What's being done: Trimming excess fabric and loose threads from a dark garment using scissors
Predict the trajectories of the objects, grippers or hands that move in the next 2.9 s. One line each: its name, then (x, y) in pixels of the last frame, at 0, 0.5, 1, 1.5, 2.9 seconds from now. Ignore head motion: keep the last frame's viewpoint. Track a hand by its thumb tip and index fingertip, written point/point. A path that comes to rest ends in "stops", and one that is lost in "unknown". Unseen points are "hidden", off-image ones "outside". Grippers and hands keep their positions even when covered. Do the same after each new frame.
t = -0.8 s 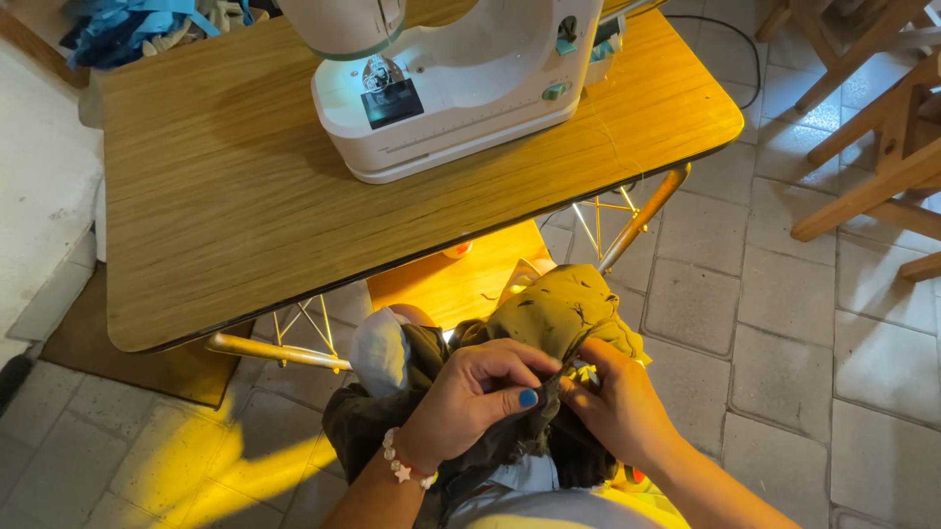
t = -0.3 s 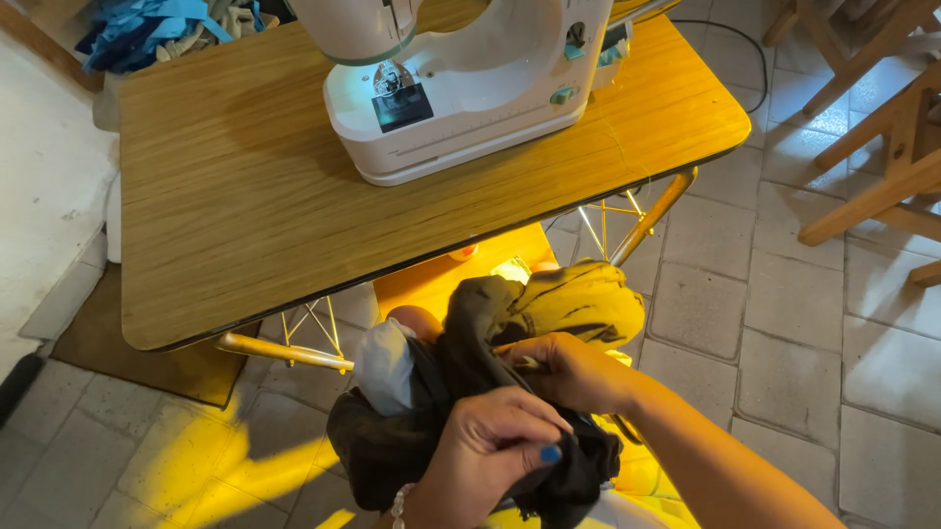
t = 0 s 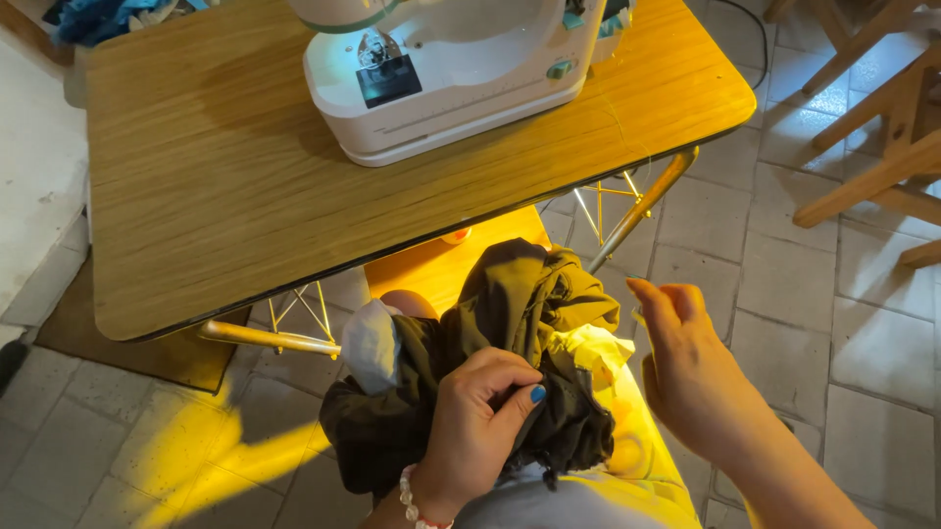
dark olive garment: (473, 367) (487, 354) stops
scissors with red and black handles: (616, 412) (652, 446) (719, 419) (678, 418) (696, 414)
left hand: (539, 386)/(543, 385) (532, 402)/(532, 405) (542, 385)/(544, 391) (545, 384)/(550, 390) (536, 393)/(543, 395)
right hand: (656, 355)/(630, 292) (587, 393)/(589, 399) (612, 369)/(589, 317) (580, 405)/(576, 400) (578, 405)/(571, 393)

